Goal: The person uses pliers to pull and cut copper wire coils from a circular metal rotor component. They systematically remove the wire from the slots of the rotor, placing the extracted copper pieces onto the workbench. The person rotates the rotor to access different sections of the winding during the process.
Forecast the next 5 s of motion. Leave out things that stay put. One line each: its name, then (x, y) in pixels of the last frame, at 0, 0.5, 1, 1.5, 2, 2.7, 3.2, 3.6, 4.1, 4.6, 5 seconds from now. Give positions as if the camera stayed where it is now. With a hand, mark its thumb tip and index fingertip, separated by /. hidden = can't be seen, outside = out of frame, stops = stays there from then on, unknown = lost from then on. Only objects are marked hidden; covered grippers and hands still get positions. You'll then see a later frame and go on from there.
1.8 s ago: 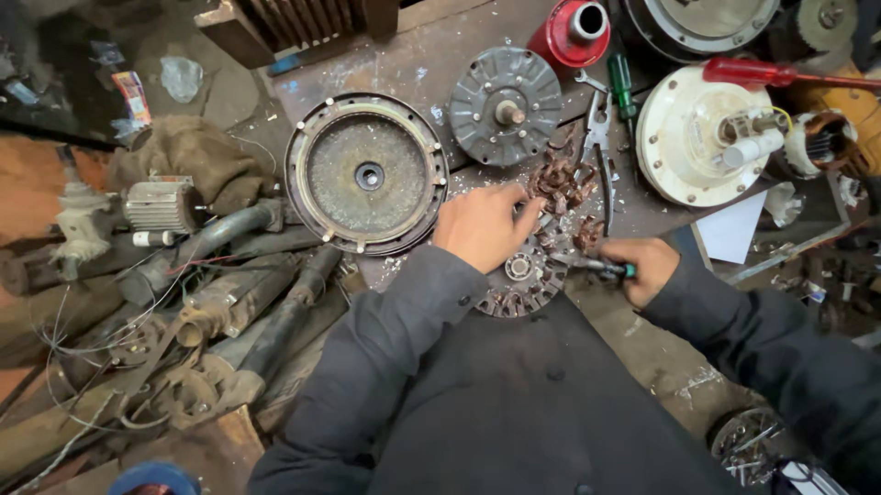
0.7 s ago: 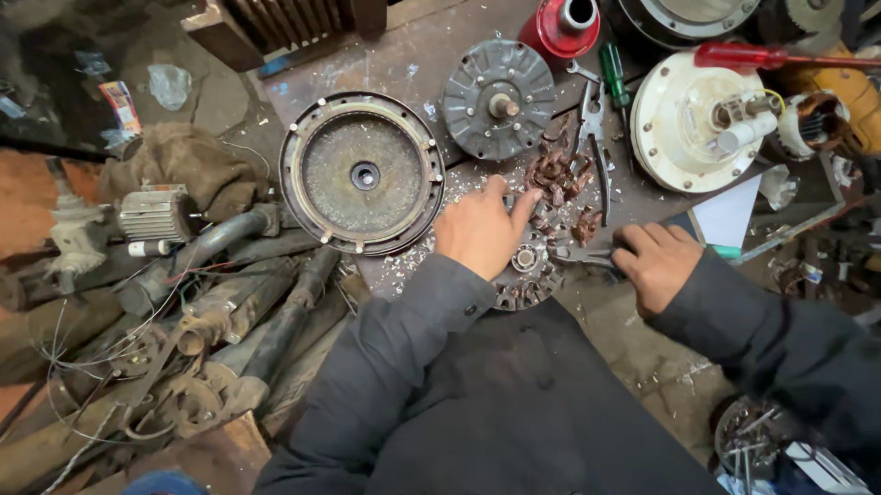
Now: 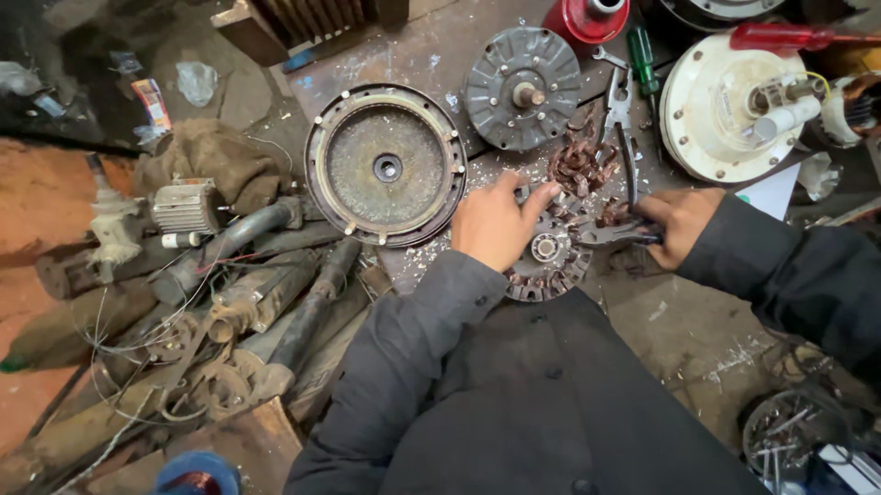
green-handled pliers: (635, 234) (661, 227) (643, 266) (638, 276) (623, 277) (666, 253) (672, 247) (664, 227) (645, 233) (670, 233) (649, 252)
left hand: (557, 188)/(522, 185) (550, 187)/(513, 185) (568, 206)/(536, 204) (567, 206)/(529, 193) (546, 196)/(534, 189) (511, 190)/(504, 194) (587, 199)/(557, 186) (570, 183)/(547, 176) (561, 182)/(542, 175) (567, 191)/(543, 182) (578, 200)/(556, 186)
right hand: (651, 243)/(643, 215) (683, 253)/(658, 228) (666, 290)/(640, 263) (657, 299)/(628, 269) (663, 298)/(630, 271) (660, 278)/(647, 251) (667, 277)/(647, 249) (652, 246)/(651, 182) (653, 242)/(647, 218) (674, 259)/(651, 233) (664, 274)/(632, 250)

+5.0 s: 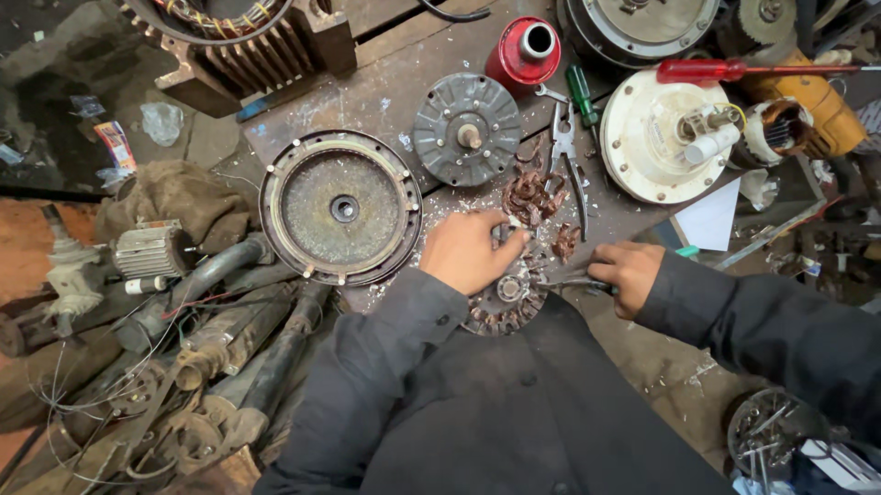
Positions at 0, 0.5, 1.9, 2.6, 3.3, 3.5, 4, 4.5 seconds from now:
slotted metal rotor with copper windings: (507, 286) (508, 295) (503, 292) (505, 284) (482, 286) (489, 282) (497, 284) (512, 285)
green-handled pliers: (606, 275) (616, 278) (657, 294) (619, 250) (734, 246) (831, 272) (700, 228) (736, 221)
left hand: (526, 237)/(507, 223) (528, 240)/(505, 227) (516, 238)/(498, 233) (519, 227)/(498, 222) (479, 225)/(464, 223) (475, 227)/(461, 227) (486, 231)/(467, 231) (478, 233)/(485, 241)
right hand: (622, 295)/(590, 275) (628, 299)/(605, 280) (638, 310)/(652, 281) (622, 280)/(594, 258) (707, 287)/(711, 254) (764, 284)/(800, 259) (687, 272)/(685, 263) (701, 264)/(707, 253)

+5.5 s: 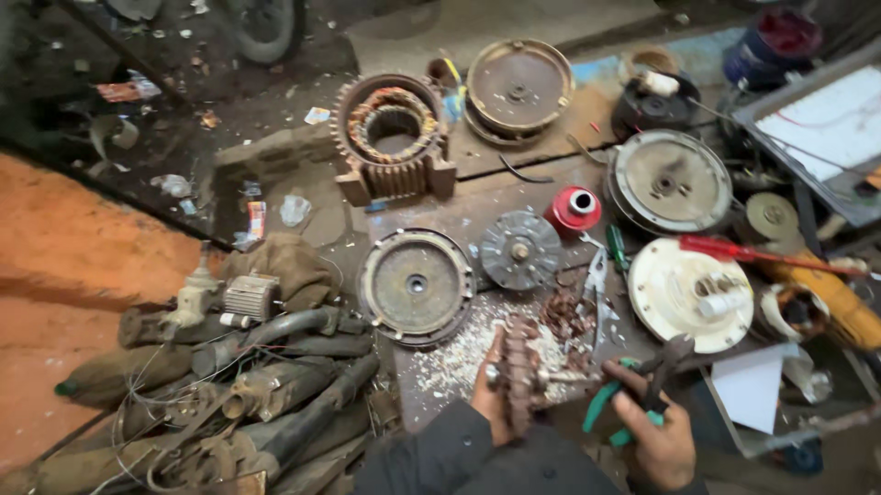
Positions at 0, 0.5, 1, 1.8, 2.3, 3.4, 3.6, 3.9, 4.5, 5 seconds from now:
slotted metal rotor with copper windings: (519, 374) (494, 325) (478, 312) (529, 338) (537, 360) (505, 377) (508, 370) (503, 374) (498, 384) (495, 380)
green-handled pliers: (640, 391) hidden hidden (658, 355) (601, 403) (549, 414) (549, 407) (546, 405) (578, 416) (540, 444)
left hand: (498, 331)/(534, 339) (411, 300)/(462, 289) (388, 264)/(456, 248) (459, 322)/(517, 301) (477, 345)/(523, 330) (518, 369)/(512, 353) (522, 365)/(513, 351) (517, 354)/(508, 346) (510, 363)/(499, 362) (510, 362)/(501, 360)

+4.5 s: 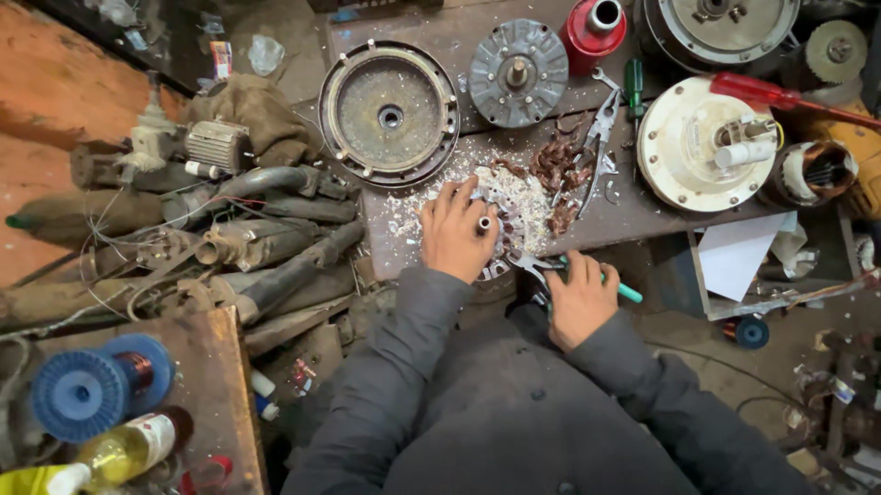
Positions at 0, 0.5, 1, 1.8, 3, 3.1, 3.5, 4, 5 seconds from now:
slotted metal rotor with copper windings: (478, 237) (475, 232) (478, 233) (480, 226) stops
green-handled pliers: (563, 275) (519, 301) (540, 273) (542, 259) (572, 232) (580, 239) (566, 259) (572, 244) (655, 187)
left hand: (493, 214)/(482, 213) (494, 212)/(484, 210) (494, 207)/(484, 208) (490, 204)/(483, 198) (492, 204)/(485, 179) (494, 203)/(484, 175) (497, 207)/(485, 170) (496, 211)/(487, 182) (491, 204)/(493, 175)
right hand: (556, 308)/(547, 273) (524, 338)/(510, 320) (551, 305)/(545, 278) (554, 286)/(543, 263) (565, 248)/(573, 231) (568, 265)/(574, 244) (561, 275)/(564, 258) (558, 260)/(560, 247) (630, 210)/(635, 195)

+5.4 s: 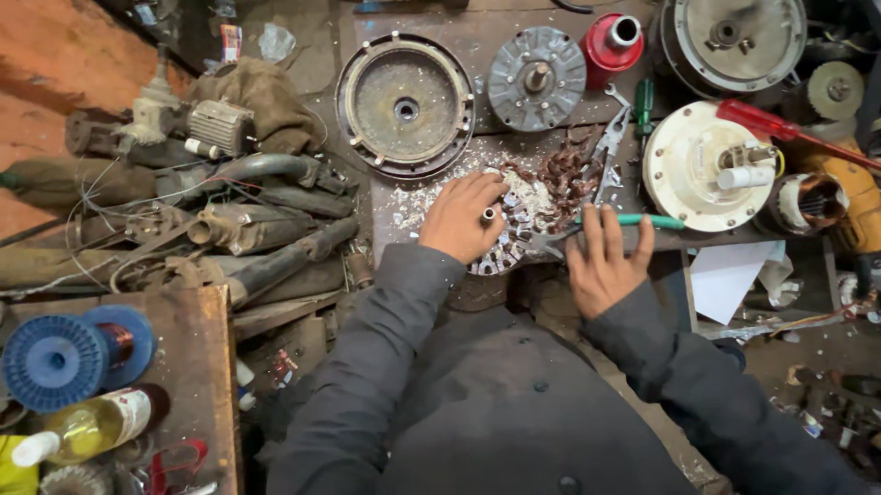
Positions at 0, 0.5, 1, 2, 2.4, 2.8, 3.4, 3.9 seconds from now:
green-handled pliers: (595, 237) (550, 263) (660, 214) (558, 267) (643, 232) (587, 211) (564, 271) (598, 227)
right hand: (583, 258)/(582, 239) (564, 287)/(557, 274) (638, 237)/(644, 223) (553, 299)/(539, 284) (619, 242)/(628, 234) (568, 231)/(577, 214) (555, 292)/(547, 272) (587, 243)/(593, 231)

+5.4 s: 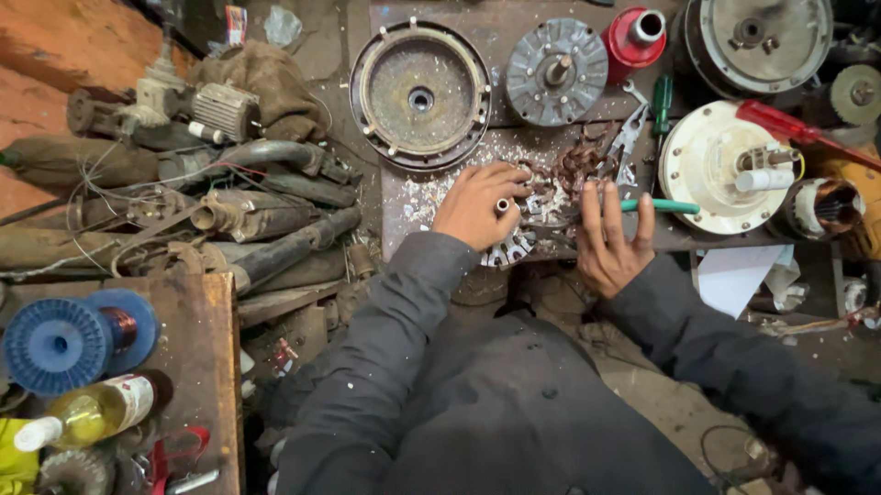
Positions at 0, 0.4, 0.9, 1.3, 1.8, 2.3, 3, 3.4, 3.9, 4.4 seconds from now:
green-handled pliers: (606, 219) (569, 244) (646, 243) (606, 222) (561, 265) (652, 230) (562, 271) (672, 234) (603, 219) (556, 260)
left hand: (513, 208)/(524, 192) (512, 208)/(522, 195) (510, 206)/(517, 175) (512, 204)/(518, 177) (508, 204)/(516, 175) (513, 203)/(519, 178) (508, 202)/(519, 181) (515, 199)/(514, 169) (512, 207)/(519, 181) (509, 201)/(521, 173)
right hand: (583, 231)/(592, 205) (587, 255)/(586, 238) (613, 271)/(624, 244) (581, 236)/(592, 218) (571, 277)/(554, 269) (627, 240)/(634, 233) (570, 285)/(561, 280) (644, 249)/(651, 235) (586, 240)/(593, 220) (562, 278)/(545, 269)

